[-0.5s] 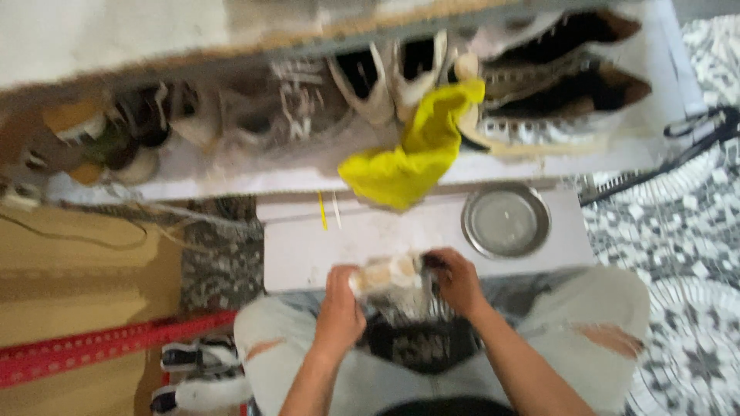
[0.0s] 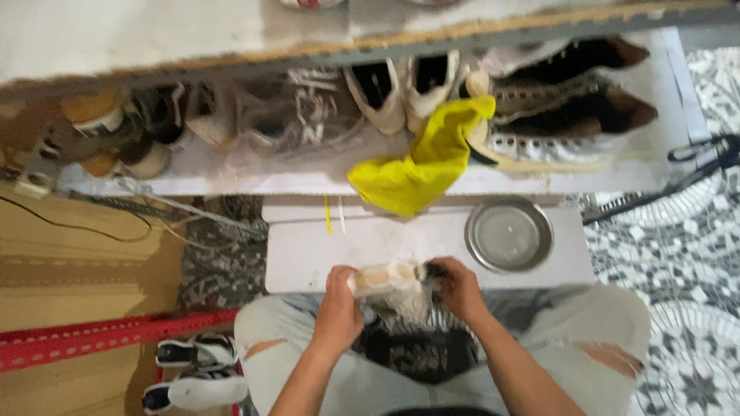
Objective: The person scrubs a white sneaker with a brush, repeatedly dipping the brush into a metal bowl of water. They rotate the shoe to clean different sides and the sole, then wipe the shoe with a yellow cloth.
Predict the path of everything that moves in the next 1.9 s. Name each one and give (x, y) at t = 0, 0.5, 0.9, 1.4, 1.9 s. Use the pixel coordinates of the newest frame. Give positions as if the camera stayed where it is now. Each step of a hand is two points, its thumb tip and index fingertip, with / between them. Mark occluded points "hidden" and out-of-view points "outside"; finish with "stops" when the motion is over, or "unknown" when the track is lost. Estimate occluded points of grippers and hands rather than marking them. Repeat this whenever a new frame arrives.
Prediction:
left hand: (349, 309)/(360, 276) (352, 304)/(360, 272) (355, 301)/(359, 276) (363, 298)/(364, 274) (351, 290)/(354, 274)
right hand: (449, 287)/(430, 265) (442, 282)/(430, 263) (435, 277)/(430, 261) (436, 275)/(431, 260) (429, 277)/(423, 263)

